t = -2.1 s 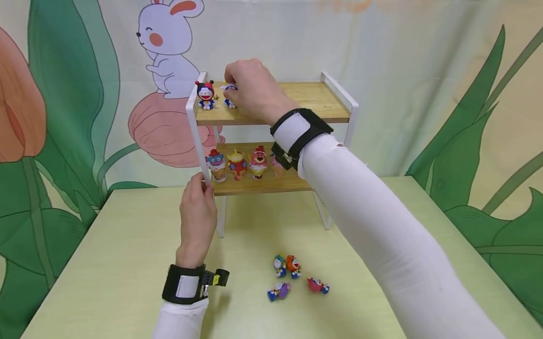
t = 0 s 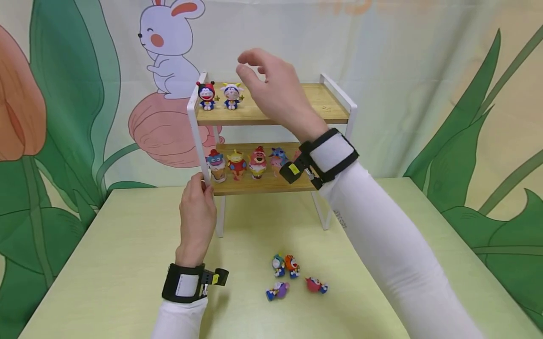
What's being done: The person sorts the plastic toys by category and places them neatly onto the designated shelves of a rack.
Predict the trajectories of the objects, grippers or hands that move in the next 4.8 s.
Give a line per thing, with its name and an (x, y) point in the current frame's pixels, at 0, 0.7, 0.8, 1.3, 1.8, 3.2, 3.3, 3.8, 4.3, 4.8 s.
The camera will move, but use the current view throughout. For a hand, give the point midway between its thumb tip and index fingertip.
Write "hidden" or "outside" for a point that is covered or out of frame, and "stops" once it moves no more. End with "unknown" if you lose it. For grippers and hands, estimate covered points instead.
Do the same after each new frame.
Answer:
teal-hooded Doraemon figure: (278, 266) (278, 266) (278, 266) (278, 266) (278, 266) (280, 267) (280, 266) (279, 261) (277, 248) (277, 238)
right hand: (235, 76) (268, 141) (270, 157) (270, 211) (275, 219) (268, 253) (269, 254) (269, 250) (267, 240) (266, 232)

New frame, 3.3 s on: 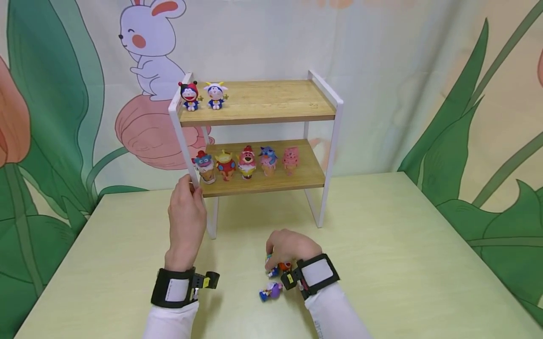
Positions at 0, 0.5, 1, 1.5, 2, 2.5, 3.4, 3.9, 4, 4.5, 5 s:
teal-hooded Doraemon figure: (271, 266) (271, 261) (268, 249) (267, 239) (264, 234) (264, 226) (278, 207) (278, 173) (279, 162) (265, 103) (247, 92)
right hand: (262, 254) (262, 251) (259, 240) (258, 232) (256, 228) (256, 220) (269, 203) (270, 173) (271, 162) (255, 107) (239, 97)

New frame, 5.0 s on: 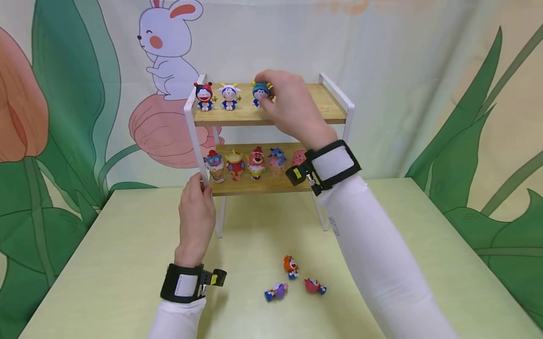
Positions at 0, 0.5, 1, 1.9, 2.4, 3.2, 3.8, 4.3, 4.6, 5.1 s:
right hand: (251, 99) (248, 100) (248, 99) (247, 99) (247, 99) (249, 97) (271, 123) (275, 158) (277, 176) (287, 193)

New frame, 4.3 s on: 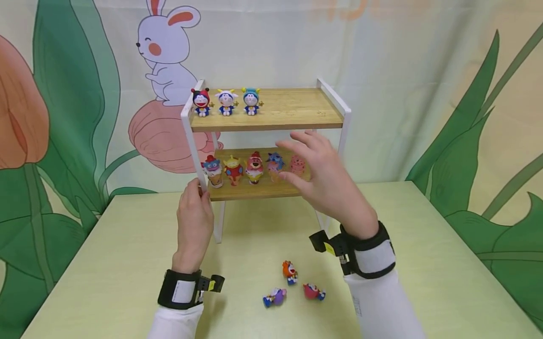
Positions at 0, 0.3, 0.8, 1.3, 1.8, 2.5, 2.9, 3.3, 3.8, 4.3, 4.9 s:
right hand: (272, 162) (273, 179) (285, 197) (287, 205) (286, 214) (284, 221) (279, 229) (277, 235) (276, 241) (276, 249) (278, 256)

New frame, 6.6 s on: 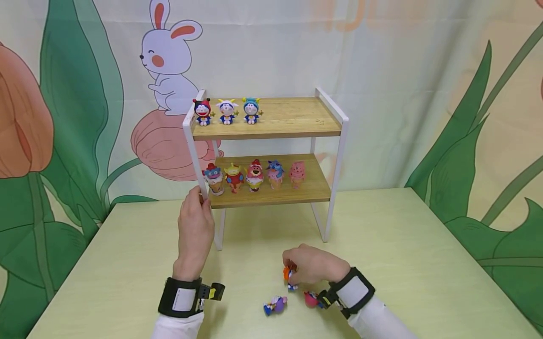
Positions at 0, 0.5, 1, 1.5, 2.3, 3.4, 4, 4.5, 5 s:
orange-hooded Doraemon figure: (290, 276) (291, 270) (295, 257) (301, 242) (309, 205) (313, 177) (310, 153) (297, 130) (284, 115)
right hand: (282, 265) (283, 258) (285, 249) (289, 237) (296, 203) (300, 177) (298, 156) (286, 135) (275, 120)

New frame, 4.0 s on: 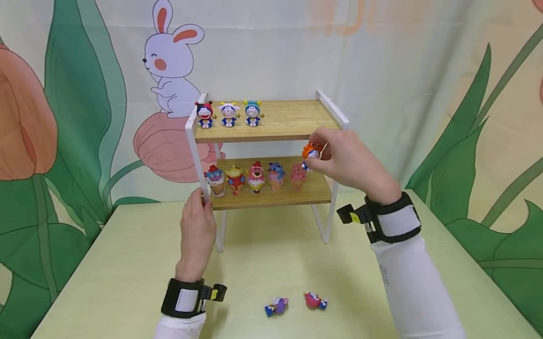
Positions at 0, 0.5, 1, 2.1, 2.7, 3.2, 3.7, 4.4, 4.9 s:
orange-hooded Doraemon figure: (311, 155) (298, 132) (285, 118) (277, 112) stops
right hand: (299, 158) (287, 137) (276, 122) (269, 115) (267, 116) (267, 116) (269, 113) (280, 124) (287, 154)

